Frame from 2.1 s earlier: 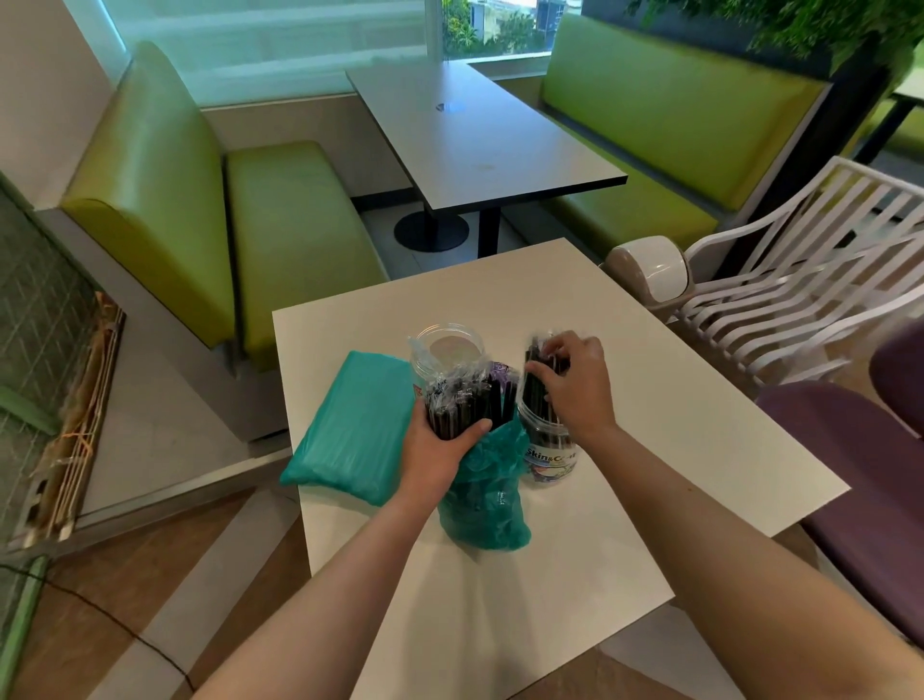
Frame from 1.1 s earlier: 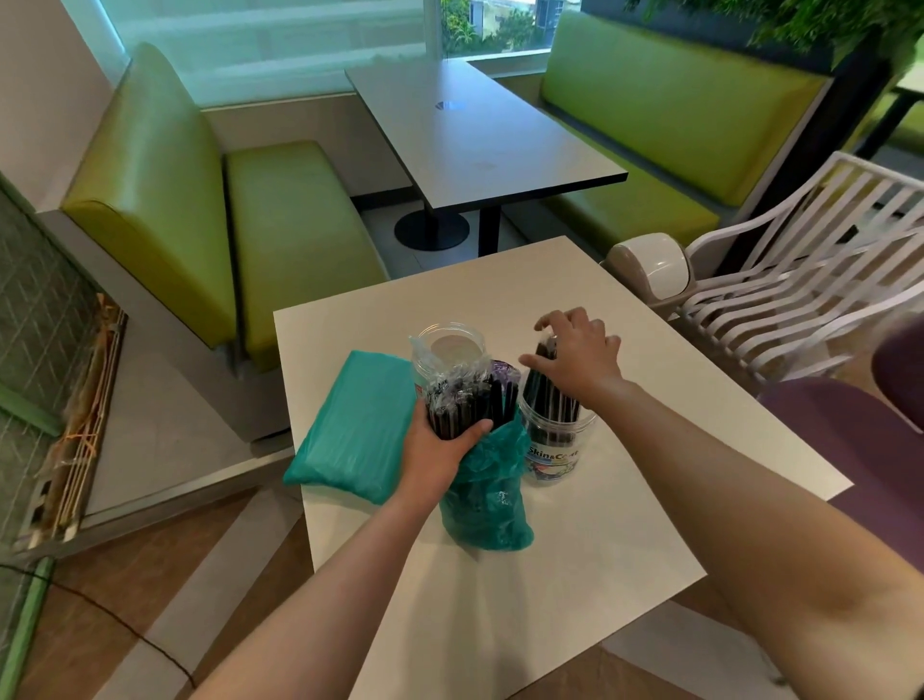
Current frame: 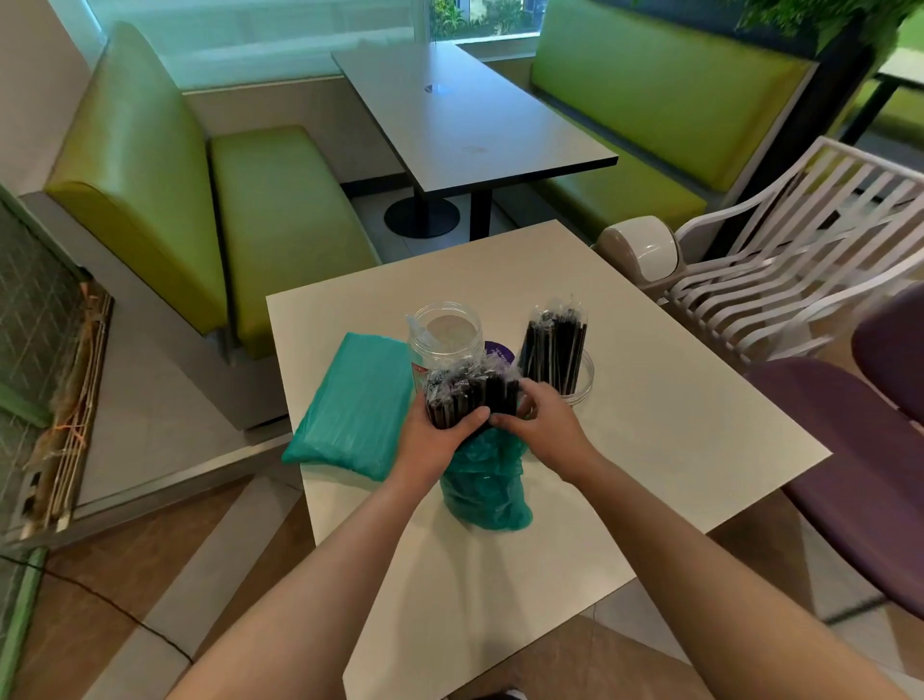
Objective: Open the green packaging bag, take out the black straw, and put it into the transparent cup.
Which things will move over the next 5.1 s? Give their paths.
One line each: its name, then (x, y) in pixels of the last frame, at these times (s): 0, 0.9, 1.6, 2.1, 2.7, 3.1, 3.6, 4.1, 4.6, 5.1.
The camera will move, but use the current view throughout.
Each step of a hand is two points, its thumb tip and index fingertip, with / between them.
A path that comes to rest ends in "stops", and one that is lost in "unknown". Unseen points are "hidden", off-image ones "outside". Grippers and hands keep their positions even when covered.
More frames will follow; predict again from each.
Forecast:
bunch of wrapped black straws: (504, 390) (531, 392) (574, 317) (590, 307) (578, 352) hidden hidden hidden hidden hidden
left hand: (488, 409)/(451, 376) (496, 400)/(458, 373) (502, 389)/(462, 365) (499, 387)/(460, 365) (496, 387)/(455, 363) (493, 388)/(450, 365) (494, 396)/(457, 371) (494, 405)/(464, 380) (493, 400)/(459, 378) (494, 396)/(458, 373)
right hand: (488, 415)/(496, 386) (508, 401)/(515, 381) (587, 260)/(583, 261) (583, 269)/(588, 259) (569, 360)/(599, 333) (566, 359)/(608, 317) (510, 399)/(532, 361) (497, 433)/(499, 390) (510, 402)/(514, 396) (524, 371)/(522, 373)

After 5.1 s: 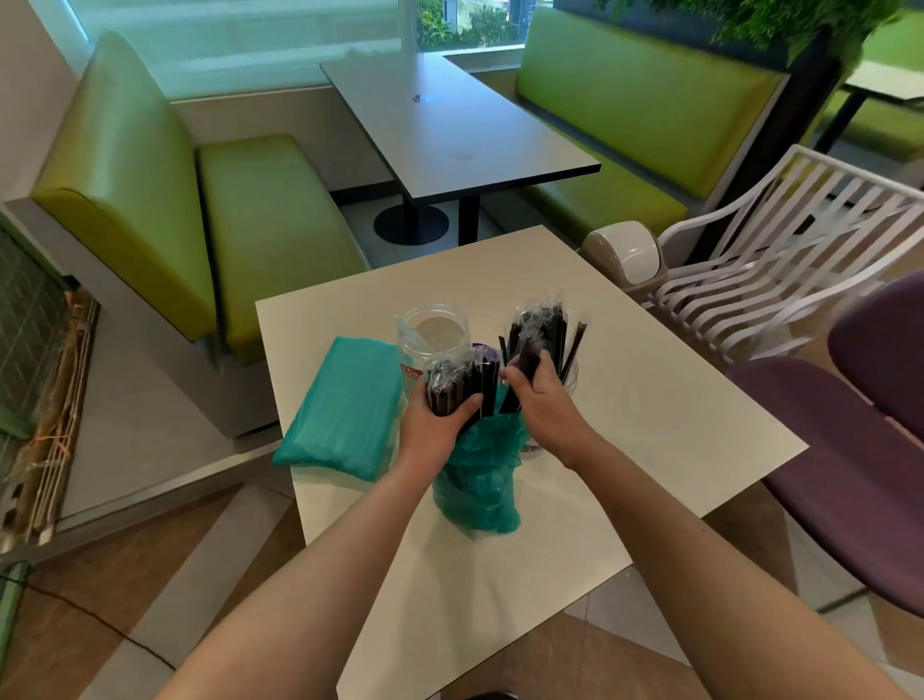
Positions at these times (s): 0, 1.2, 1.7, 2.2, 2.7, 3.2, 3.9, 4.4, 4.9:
bunch of wrapped black straws: (523, 375) (563, 353) hidden hidden hidden hidden hidden hidden hidden
right hand: (509, 368)/(508, 370) (553, 352)/(570, 351) (541, 329)/(561, 282) (547, 344)/(547, 296) (498, 338)/(543, 300) (539, 313)/(536, 300) (517, 355)/(513, 345) (481, 406)/(497, 367) (485, 408)/(495, 391)

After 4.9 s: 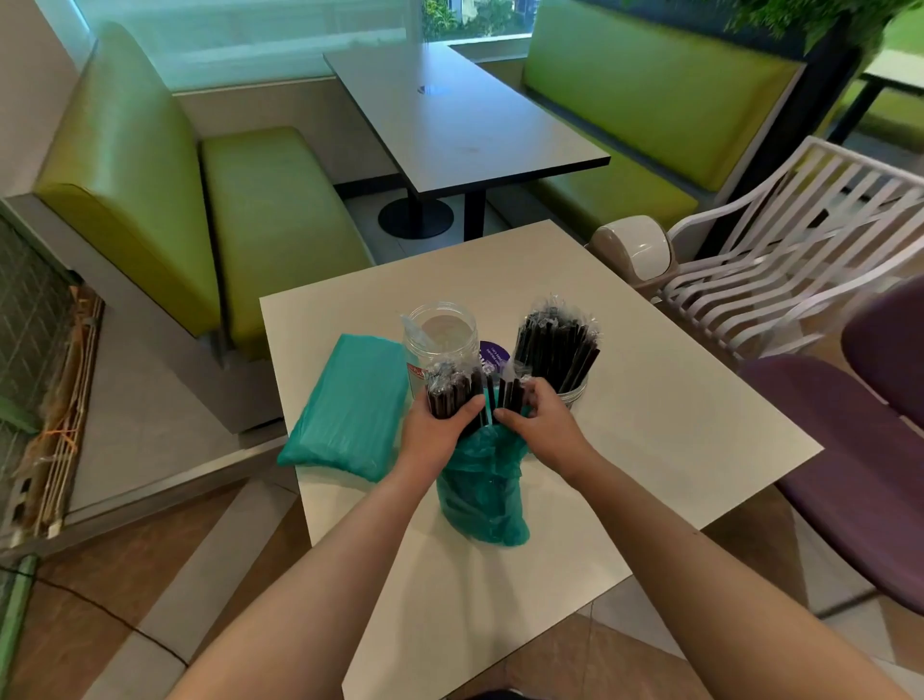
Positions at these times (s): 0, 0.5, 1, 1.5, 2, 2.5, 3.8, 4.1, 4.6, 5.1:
bunch of wrapped black straws: (511, 393) (529, 378) (608, 289) (574, 352) hidden hidden hidden hidden hidden hidden
bunch of wrapped black straws: hidden hidden hidden hidden hidden hidden hidden (497, 400) (511, 380) (514, 376)
left hand: (484, 397)/(455, 379) (487, 394)/(455, 374) (497, 388)/(463, 367) (491, 388)/(457, 369) (491, 388)/(455, 368) (490, 389)/(458, 369) (508, 436)/(476, 398) (487, 484)/(457, 396) (485, 435)/(472, 414) (483, 426)/(472, 403)
right hand: (493, 410)/(504, 393) (509, 373)/(504, 384) (631, 231)/(633, 238) (562, 339)/(581, 339) (561, 367)/(585, 341) (557, 376)/(610, 346) (481, 433)/(486, 403) (480, 428)/(489, 404) (490, 405)/(485, 393) (493, 397)/(493, 394)

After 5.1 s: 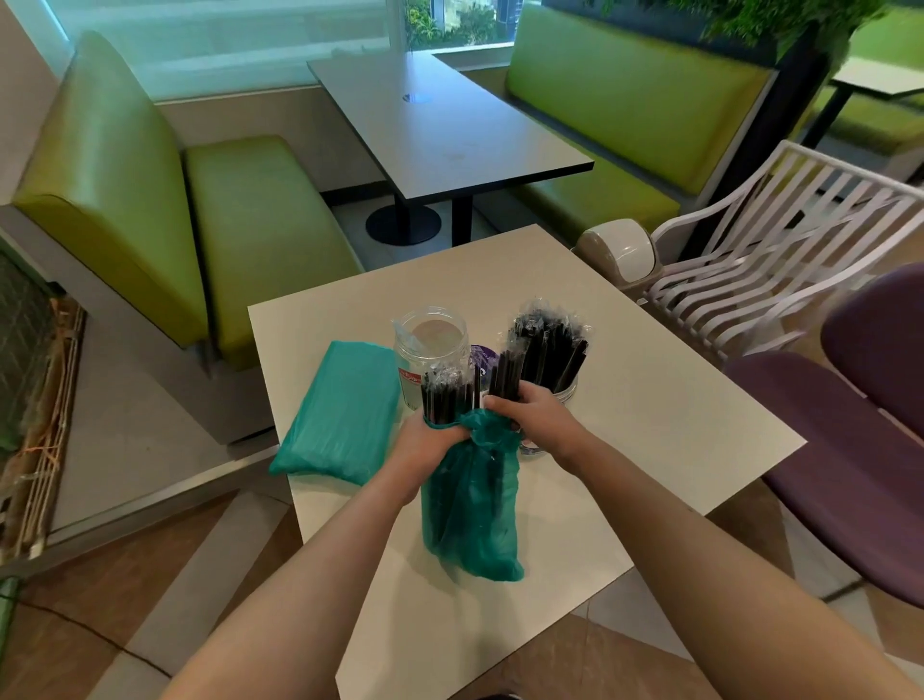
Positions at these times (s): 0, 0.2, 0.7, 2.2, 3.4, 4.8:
green plastic bag of straws: (472, 494) (475, 488) (477, 470) (465, 474) (471, 479) (480, 492)
bunch of wrapped black straws: (505, 378) (509, 373) (542, 327) (526, 352) hidden hidden
left hand: (476, 428)/(465, 406) (479, 420)/(467, 397) (489, 409)/(473, 384) (484, 417)/(463, 394) (482, 419)/(467, 394) (494, 423)/(480, 405)
right hand: (485, 399)/(485, 396) (488, 398)/(487, 391) (536, 303)/(531, 313) (501, 351)/(519, 326) (496, 400)/(489, 381) (483, 395)/(478, 388)

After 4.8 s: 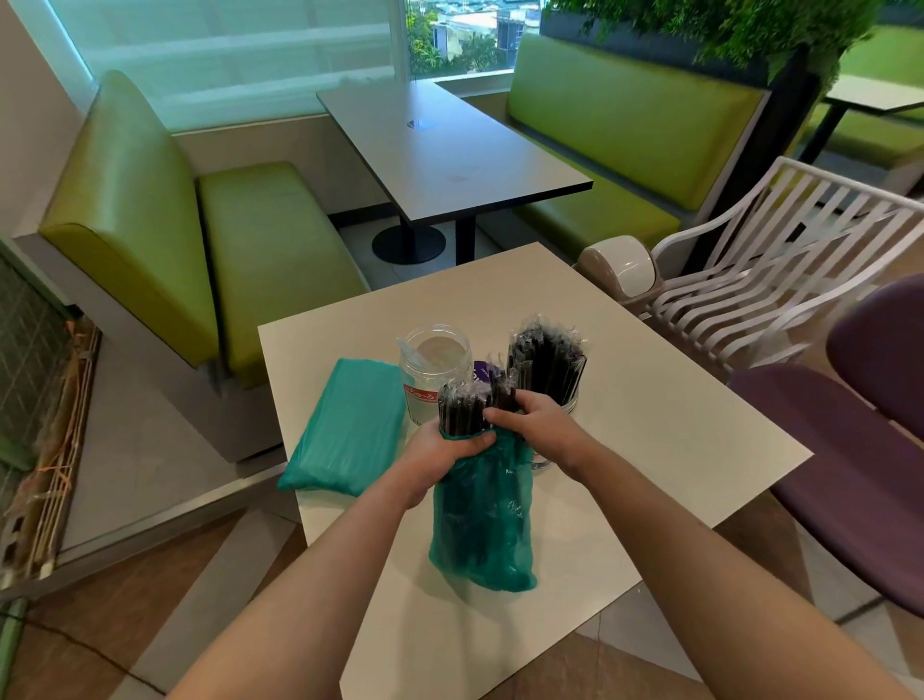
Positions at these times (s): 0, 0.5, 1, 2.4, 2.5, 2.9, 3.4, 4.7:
green plastic bag of straws: (484, 505) (467, 502) (465, 496) (469, 488) (468, 487) (465, 485) (465, 483) (481, 497)
bunch of wrapped black straws: (502, 393) (549, 340) (547, 316) hidden hidden hidden hidden hidden
left hand: (496, 437)/(483, 419) (493, 437)/(477, 417) (492, 435)/(475, 417) (489, 426)/(472, 410) (488, 426)/(471, 409) (484, 422)/(466, 406) (481, 422)/(462, 406) (472, 396)/(470, 399)
right hand: (485, 410)/(481, 402) (553, 294)/(551, 290) (536, 284)/(541, 275) (520, 346)/(524, 316) (519, 352)/(527, 321) (507, 359)/(501, 335) (524, 356)/(532, 335) (465, 418)/(470, 410)

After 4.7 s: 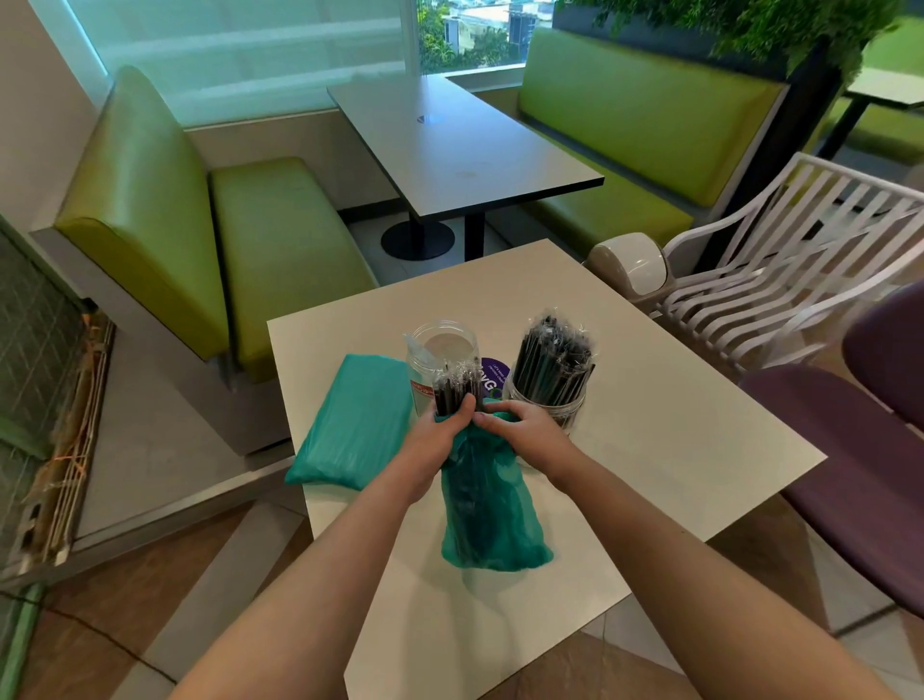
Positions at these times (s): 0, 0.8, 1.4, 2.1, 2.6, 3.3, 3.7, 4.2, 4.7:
bunch of wrapped black straws: hidden (514, 392) (526, 377) (548, 294) (528, 345) (522, 370) hidden hidden hidden
left hand: (479, 394)/(477, 397) (490, 404)/(483, 406) (494, 397)/(485, 401) (498, 397)/(483, 397) (495, 398)/(481, 396) (484, 391)/(471, 389) (474, 390)/(465, 391) (486, 396)/(481, 399) (480, 399)/(471, 393)
right hand: (472, 416)/(477, 408) (496, 414)/(491, 418) (505, 400)/(498, 406) (540, 272)/(540, 264) (504, 333)/(524, 298) (514, 341)/(512, 338) (477, 409)/(485, 395) (465, 429)/(471, 420) (479, 419)/(487, 415)

